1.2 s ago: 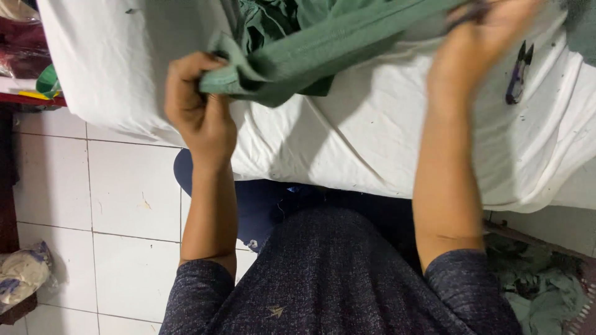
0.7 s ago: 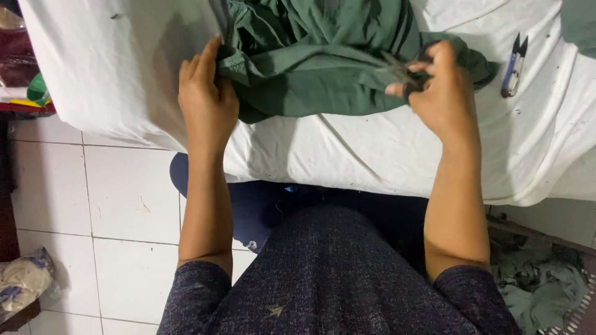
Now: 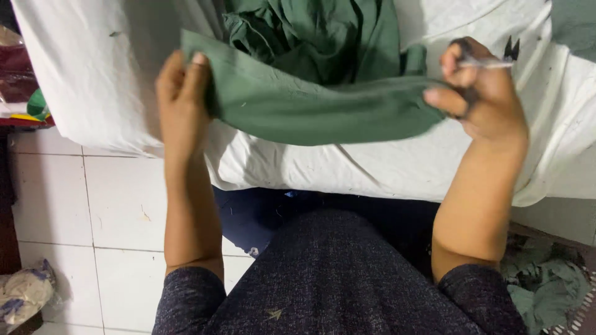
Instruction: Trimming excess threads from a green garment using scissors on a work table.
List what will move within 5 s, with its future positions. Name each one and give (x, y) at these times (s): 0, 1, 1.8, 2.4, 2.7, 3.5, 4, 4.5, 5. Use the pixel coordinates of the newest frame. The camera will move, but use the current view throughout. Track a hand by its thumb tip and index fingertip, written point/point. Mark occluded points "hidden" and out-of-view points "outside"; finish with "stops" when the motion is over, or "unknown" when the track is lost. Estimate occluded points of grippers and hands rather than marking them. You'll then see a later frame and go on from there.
green garment: (312, 74) (320, 73) (314, 72) (320, 70) (318, 70) (318, 62) (323, 62) (325, 60) (318, 74)
black-handled scissors: (470, 67) (440, 116) (426, 81) (421, 101) (429, 89) (476, 74) (490, 70) (457, 71) (459, 120)
left hand: (202, 58)/(209, 67) (277, 86)/(272, 80) (275, 126)/(275, 125) (281, 57)/(274, 55) (250, 55)/(244, 70) (215, 62)/(223, 48) (210, 60)/(215, 53) (244, 70)/(246, 31) (223, 121)/(231, 106)
right hand: (429, 93)/(449, 71) (418, 132)/(427, 97) (405, 83)/(438, 76) (412, 114)/(430, 92) (425, 93)/(429, 73) (440, 77)/(472, 69) (452, 69)/(486, 63) (430, 77)/(456, 70) (437, 122)/(463, 113)

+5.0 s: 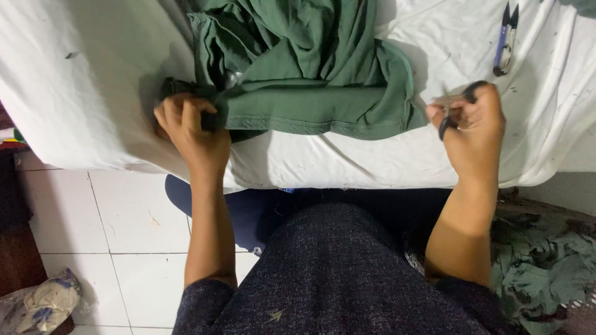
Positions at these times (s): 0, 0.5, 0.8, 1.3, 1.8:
green garment: (298, 70) (299, 71) (290, 47) (285, 64) (286, 65)
black-handled scissors: (453, 104) (416, 92) (455, 96) (414, 124) (395, 150)
left hand: (204, 131)/(209, 115) (241, 99)/(227, 88) (184, 21)/outside (346, 129)/(346, 121) (352, 114)/(346, 119)
right hand: (430, 108)/(457, 97) (399, 99)/(427, 92) (420, 94)/(447, 92) (379, 121)/(404, 118) (373, 128)/(400, 140)

